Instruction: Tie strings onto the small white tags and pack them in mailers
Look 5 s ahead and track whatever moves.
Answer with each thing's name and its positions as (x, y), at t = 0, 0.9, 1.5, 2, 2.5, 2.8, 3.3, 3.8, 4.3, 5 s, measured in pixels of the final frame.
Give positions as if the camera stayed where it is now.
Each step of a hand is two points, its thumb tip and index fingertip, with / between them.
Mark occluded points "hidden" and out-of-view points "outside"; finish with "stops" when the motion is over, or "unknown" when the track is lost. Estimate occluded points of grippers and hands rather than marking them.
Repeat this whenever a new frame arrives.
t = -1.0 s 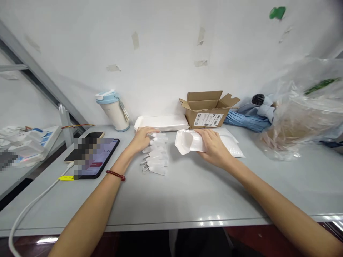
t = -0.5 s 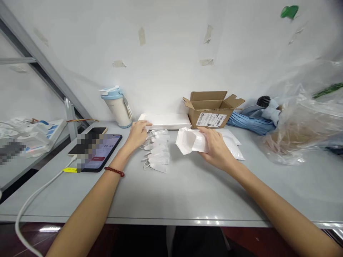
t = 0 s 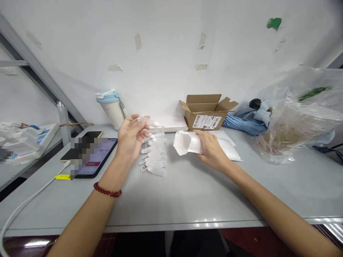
white bubble mailer: (199, 143) (198, 144) (226, 144) (217, 151) (200, 151) (196, 145) (199, 150) (204, 153) (200, 149) (208, 144)
small white tag with string: (147, 121) (178, 140) (144, 123) (151, 128) (149, 128) (153, 132) (179, 145) hidden hidden hidden
left hand: (148, 121)/(142, 118) (179, 144)/(178, 140) (144, 122)/(139, 123) (154, 126)/(151, 124) (153, 126)/(150, 124) (159, 133)/(155, 128) (182, 152)/(188, 154) (180, 156)/(184, 166) (174, 142)/(174, 140) (180, 148)/(187, 141)
right hand: (196, 149)/(192, 133) (195, 149)/(192, 134) (211, 155)/(228, 131) (214, 164)/(214, 129) (200, 160)/(203, 139) (195, 151)/(194, 137) (191, 157)/(187, 143) (190, 160)/(184, 147) (191, 154)/(184, 135) (199, 148)/(189, 152)

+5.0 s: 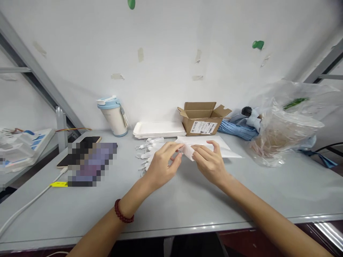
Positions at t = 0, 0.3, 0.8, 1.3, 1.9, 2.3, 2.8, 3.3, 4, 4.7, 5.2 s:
white bubble mailer: (206, 149) (208, 154) (221, 168) (216, 162) (218, 164) (217, 163) (214, 165) (214, 166) stops
left hand: (180, 153)/(187, 146) (187, 162)/(192, 159) (191, 172)/(187, 156) (194, 172)/(189, 157) (194, 172)/(192, 158) (193, 173)/(193, 159) (193, 172)/(193, 171) (194, 171)/(193, 171) (190, 167)/(191, 173) (148, 133)/(146, 134) (140, 129)/(143, 129)
right hand: (198, 153)/(189, 157) (194, 155)/(191, 159) (188, 156)/(186, 154) (186, 155)/(182, 151) (187, 156)/(183, 154) (191, 155)/(186, 159) (197, 150)/(195, 152) (196, 152)/(193, 151) (194, 150)/(193, 153) (195, 148)/(194, 150) (196, 147)/(195, 149)

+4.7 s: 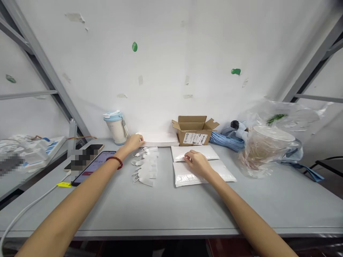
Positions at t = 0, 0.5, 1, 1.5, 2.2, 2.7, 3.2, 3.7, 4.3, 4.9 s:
white bubble mailer: (158, 137) (157, 138) (151, 139) (171, 145) (183, 150) (182, 148) (182, 146) (179, 155) (188, 160) (198, 163)
left hand: (145, 143)/(144, 144) (138, 139)/(140, 140) (134, 143)/(135, 143) (152, 157)/(158, 157) (151, 159)/(159, 157) unknown
right hand: (185, 157)/(185, 160) (186, 157)/(186, 159) (178, 157)/(176, 153) (183, 157)/(172, 145) (190, 157)/(186, 149) (193, 155)/(187, 149) (195, 154)/(185, 146) (185, 165)/(174, 150) (177, 169)/(173, 150) (181, 162)/(178, 150)

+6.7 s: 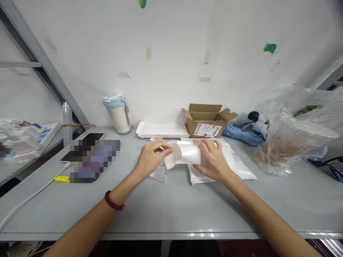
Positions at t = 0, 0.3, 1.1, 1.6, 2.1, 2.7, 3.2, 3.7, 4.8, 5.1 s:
white bubble mailer: (202, 153) (206, 150) (206, 150) (204, 148) (202, 153) (195, 158) (206, 150) (208, 149) (203, 153) (202, 153)
small white tag with string: hidden (157, 142) (150, 135) (174, 146) (175, 150) hidden hidden hidden hidden hidden
small white tag with string: hidden hidden hidden hidden hidden hidden (159, 149) (151, 143) (173, 148) (172, 149)
left hand: (170, 147)/(171, 149) (149, 139)/(149, 140) (141, 132)/(142, 135) (169, 147)/(170, 150) (172, 151)/(172, 152) (174, 151)/(169, 154) (142, 147)/(143, 147) (141, 148)/(142, 150) (172, 152)/(171, 151) (172, 155)/(172, 149)
right hand: (196, 160)/(192, 143) (200, 154)/(196, 142) (200, 153)/(196, 139) (199, 152)/(197, 140) (193, 157)/(191, 147) (194, 159)/(188, 147) (199, 152)/(197, 140) (198, 153)/(196, 141) (196, 157)/(192, 146) (195, 158)/(192, 146)

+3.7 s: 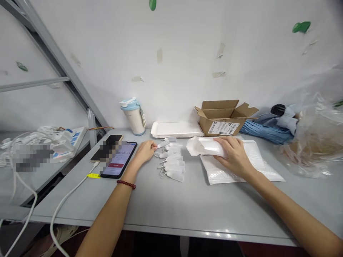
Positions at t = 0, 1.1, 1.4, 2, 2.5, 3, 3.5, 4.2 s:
white bubble mailer: (225, 149) (223, 150) (223, 150) (225, 154) (220, 159) (210, 153) (222, 154) (249, 150)
small white tag with string: (165, 143) (189, 148) (187, 150) (187, 155) hidden hidden hidden hidden
left hand: (156, 148)/(157, 150) (188, 152)/(187, 151) (189, 155)/(188, 149) (193, 162)/(190, 163) (195, 158)/(185, 159) (197, 156)/(193, 156) (196, 149)/(194, 166) (195, 153)/(196, 155)
right hand: (215, 153)/(212, 141) (212, 157)/(208, 146) (212, 158)/(208, 146) (214, 161)/(206, 151) (209, 164)/(201, 147) (209, 157)/(198, 148) (211, 158)/(199, 153) (215, 150)/(209, 144)

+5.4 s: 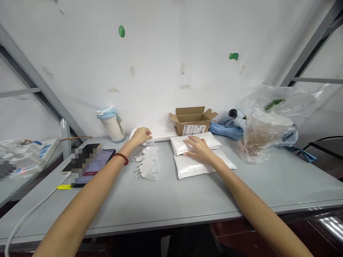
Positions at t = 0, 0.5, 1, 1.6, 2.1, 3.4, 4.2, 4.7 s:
white bubble mailer: (196, 143) (191, 138) stops
white bubble mailer: (155, 132) (154, 132) (148, 133) (168, 140) (166, 142) (180, 148) (193, 145) (194, 146)
left hand: (152, 138)/(153, 136) (148, 137)/(150, 139) (138, 135)/(141, 137) (161, 151)/(166, 149) (148, 141)/(150, 139) (155, 147)/(153, 152) (138, 146)/(141, 146) (140, 145)/(141, 146)
right hand: (185, 152)/(184, 141) (183, 151)/(184, 140) (179, 150)/(180, 138) (182, 148)/(179, 147) (179, 150)/(176, 150) (175, 159)/(172, 141) (182, 150)/(182, 138) (182, 151)/(183, 139)

